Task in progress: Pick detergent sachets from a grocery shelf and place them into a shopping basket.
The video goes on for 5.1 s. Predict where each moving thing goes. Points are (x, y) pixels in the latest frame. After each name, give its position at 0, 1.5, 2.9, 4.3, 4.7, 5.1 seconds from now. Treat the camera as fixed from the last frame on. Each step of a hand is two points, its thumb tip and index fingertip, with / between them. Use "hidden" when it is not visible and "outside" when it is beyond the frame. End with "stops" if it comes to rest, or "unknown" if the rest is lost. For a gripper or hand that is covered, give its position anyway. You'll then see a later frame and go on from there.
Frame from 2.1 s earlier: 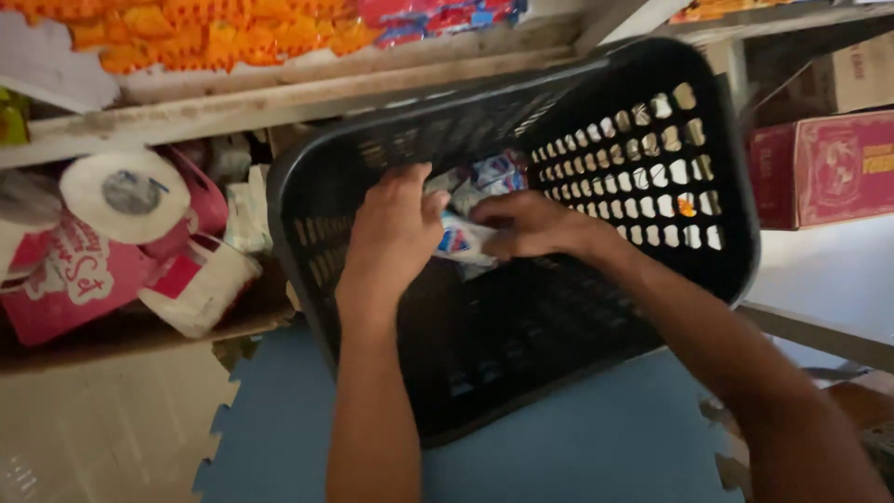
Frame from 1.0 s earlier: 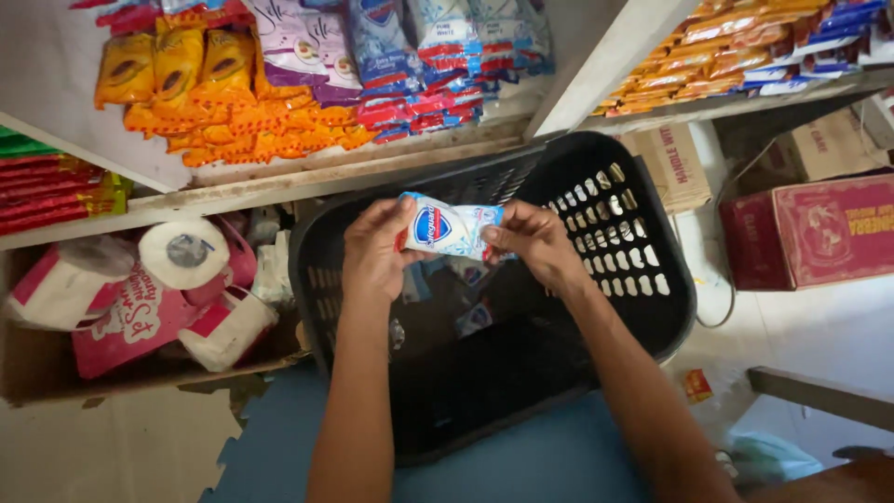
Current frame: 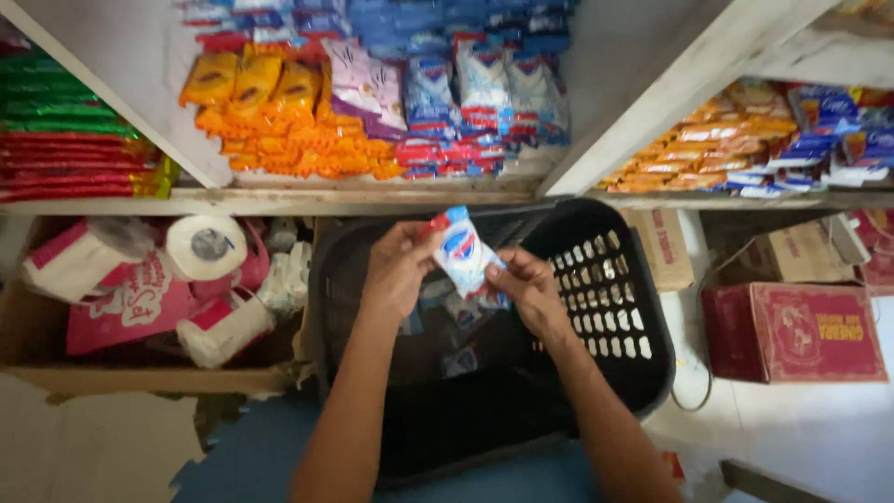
white Safeguard sachet: (464, 254) (458, 252) (426, 79) (432, 106) stops
left hand: (437, 233)/(435, 232) (430, 241)/(430, 237) (423, 92)/(417, 71) (436, 149)/(437, 117) (445, 280)/(442, 254) (436, 282)/(445, 259)
right hand: (492, 267)/(488, 263) (466, 289)/(485, 255) (450, 307)/(452, 283) (457, 296)/(457, 283) (455, 289)/(470, 293) (452, 332)/(451, 325)

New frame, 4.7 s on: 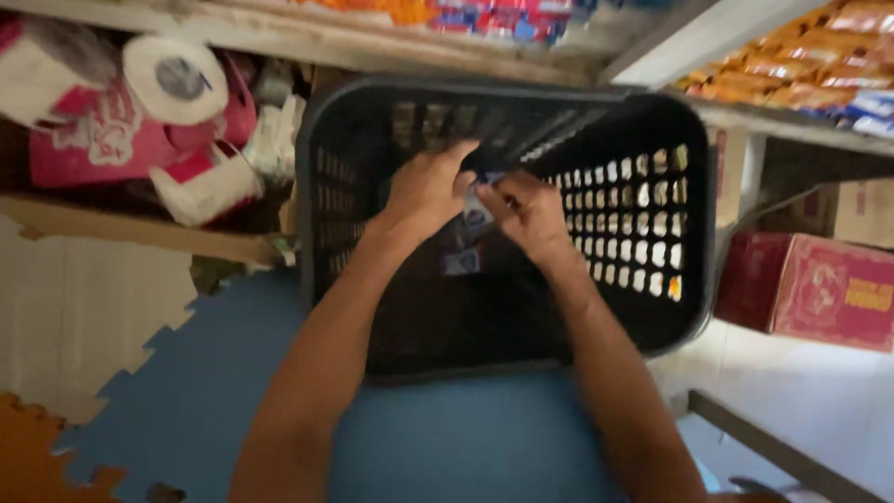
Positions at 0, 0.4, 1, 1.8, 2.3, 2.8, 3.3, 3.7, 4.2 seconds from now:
blue Safeguard sachet: (462, 260) (462, 260) (463, 263) (463, 266) (472, 244) (487, 207) (501, 203) (499, 188) (503, 173)
left hand: (472, 179)/(474, 146) (460, 179)/(477, 153) (448, 225)/(450, 227) (449, 217)/(462, 209) (453, 229)/(465, 198) (470, 226)/(467, 171) (475, 175)/(481, 174) (463, 156)/(470, 164) (457, 174)/(450, 167)
right hand: (482, 193)/(498, 201) (464, 241)/(464, 232) (445, 253)/(444, 249) (456, 248)/(457, 236) (463, 255)/(449, 236) (517, 225)/(518, 204) (547, 200)/(543, 197) (550, 199)/(551, 192) (552, 204)/(558, 179)

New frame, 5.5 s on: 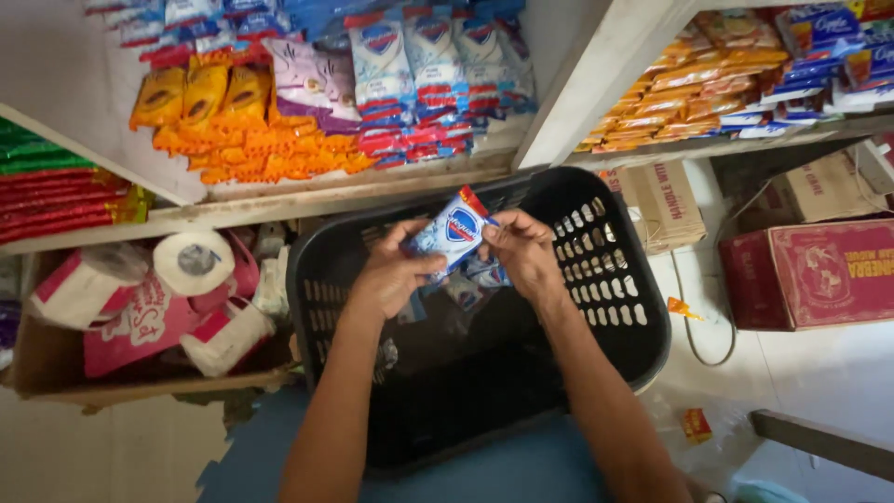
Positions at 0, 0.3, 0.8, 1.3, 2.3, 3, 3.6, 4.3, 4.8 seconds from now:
blue Safeguard sachet: (451, 233) (442, 234) (429, 229) (418, 218) (478, 25) (470, 39) stops
left hand: (443, 260)/(434, 223) (434, 258)/(412, 207) (418, 234)/(410, 208) (418, 230)/(408, 209) (476, 31)/outside (466, 87)/(480, 22) (440, 225)/(438, 192) (409, 259)/(405, 233) (399, 254)/(405, 231)
right hand: (489, 230)/(489, 222) (483, 230)/(482, 230) (460, 250)/(465, 247) (458, 249)/(455, 239) (456, 243)/(445, 229) (454, 242)/(442, 229) (483, 208)/(462, 221) (457, 256)/(454, 246) (449, 279)/(455, 271)

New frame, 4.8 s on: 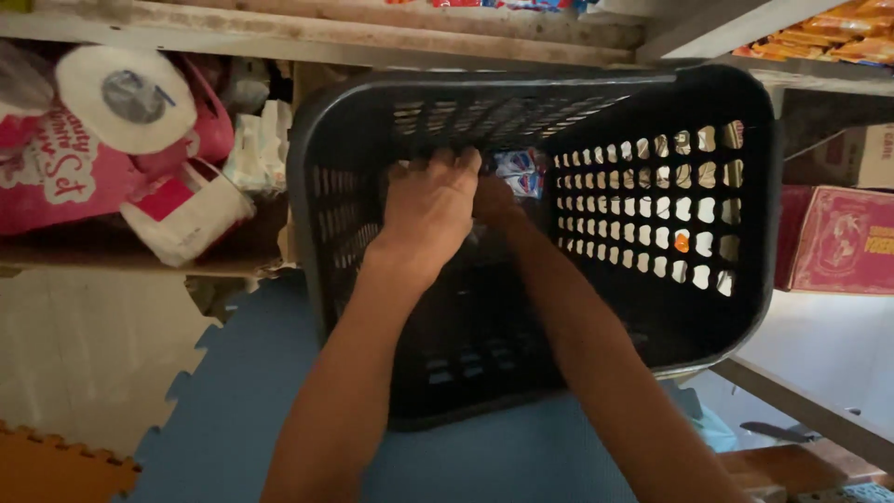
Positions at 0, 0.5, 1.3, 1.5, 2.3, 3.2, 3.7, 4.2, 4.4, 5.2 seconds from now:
white Safeguard sachet: hidden hidden (540, 161) (544, 166) (532, 172) (537, 163) (529, 168) (534, 197) (530, 201) (547, 216)
left hand: (455, 192)/(469, 159) (453, 197)/(467, 156) (512, 159)/(510, 129) (510, 164)/(511, 150) (485, 144)/(489, 144) (486, 152)/(476, 146) (482, 150)/(481, 149) (527, 200)/(520, 167) (530, 213)/(523, 175) (533, 226)/(532, 202)
right hand: (469, 199)/(476, 190) (469, 198)/(473, 170) (578, 175)/(584, 154) (623, 179)/(610, 158) (589, 190)/(596, 175) (578, 200)/(585, 180) (584, 194)/(585, 172) (565, 201)/(554, 181) (556, 200)/(554, 193) (581, 173)/(580, 171)

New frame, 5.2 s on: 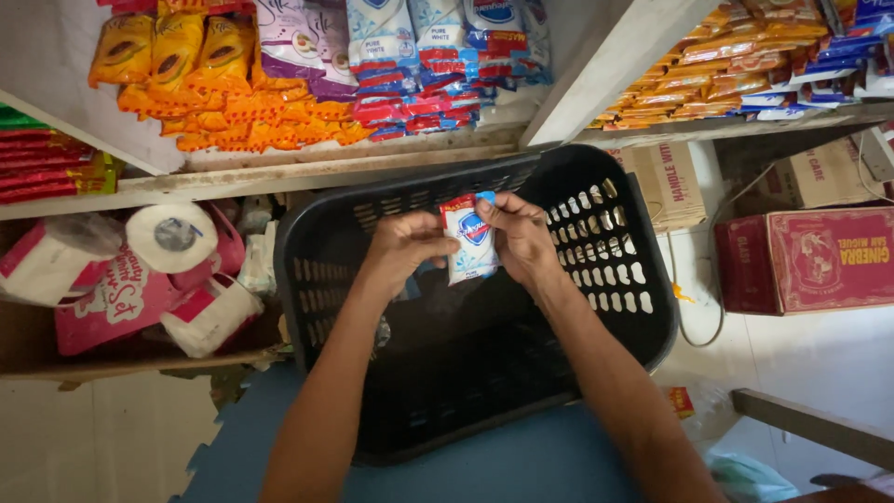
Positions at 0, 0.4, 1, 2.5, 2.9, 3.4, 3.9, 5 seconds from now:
white Safeguard sachet: (469, 238) (454, 235) (436, 202) outside (539, 3) (542, 30) stops
left hand: (456, 245)/(455, 229) (434, 216)/(442, 213) (432, 228)/(422, 186) (543, 6)/outside (538, 5)/outside (524, 84)/(554, 51) (553, 105)/(550, 75) (419, 243)/(429, 224)
right hand: (485, 202)/(483, 201) (468, 224)/(465, 208) (474, 232)/(465, 207) (468, 227)/(461, 231) (469, 231)/(460, 224) (464, 230)/(456, 238) (468, 232)/(460, 234) (501, 225)/(501, 222)

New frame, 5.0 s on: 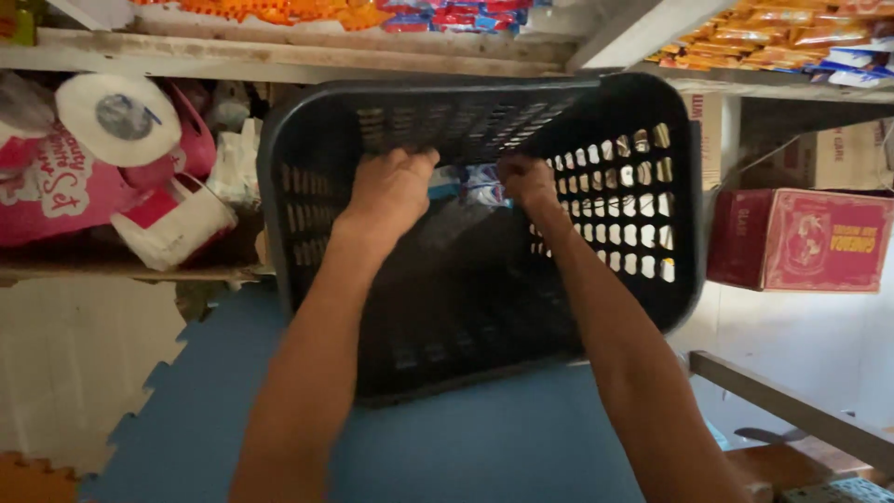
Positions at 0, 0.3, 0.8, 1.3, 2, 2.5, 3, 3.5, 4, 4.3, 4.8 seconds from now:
blue Safeguard sachet with red strip: (485, 186) (485, 186) (496, 166) (429, 159) (492, 189) (570, 216) (591, 230) (621, 226) (627, 233) (600, 187) (572, 216)
left hand: (417, 184)/(431, 161) (433, 181)/(441, 167) (429, 181)/(438, 165) (455, 123)/(470, 139) (453, 148)/(450, 107) (476, 176)/(481, 143) (485, 189)/(492, 150) (474, 185)/(474, 161) (478, 190)/(480, 177) (461, 163)/(460, 160) (465, 174)/(459, 147)
right hand: (504, 172)/(504, 168) (483, 214)/(486, 192) (483, 198)/(491, 184) (488, 231)/(480, 210) (480, 204)/(478, 186) (498, 183)/(501, 154) (520, 167)/(516, 167) (535, 160)/(530, 153) (535, 159)/(528, 157) (521, 169)/(522, 157) (498, 185)/(492, 168)

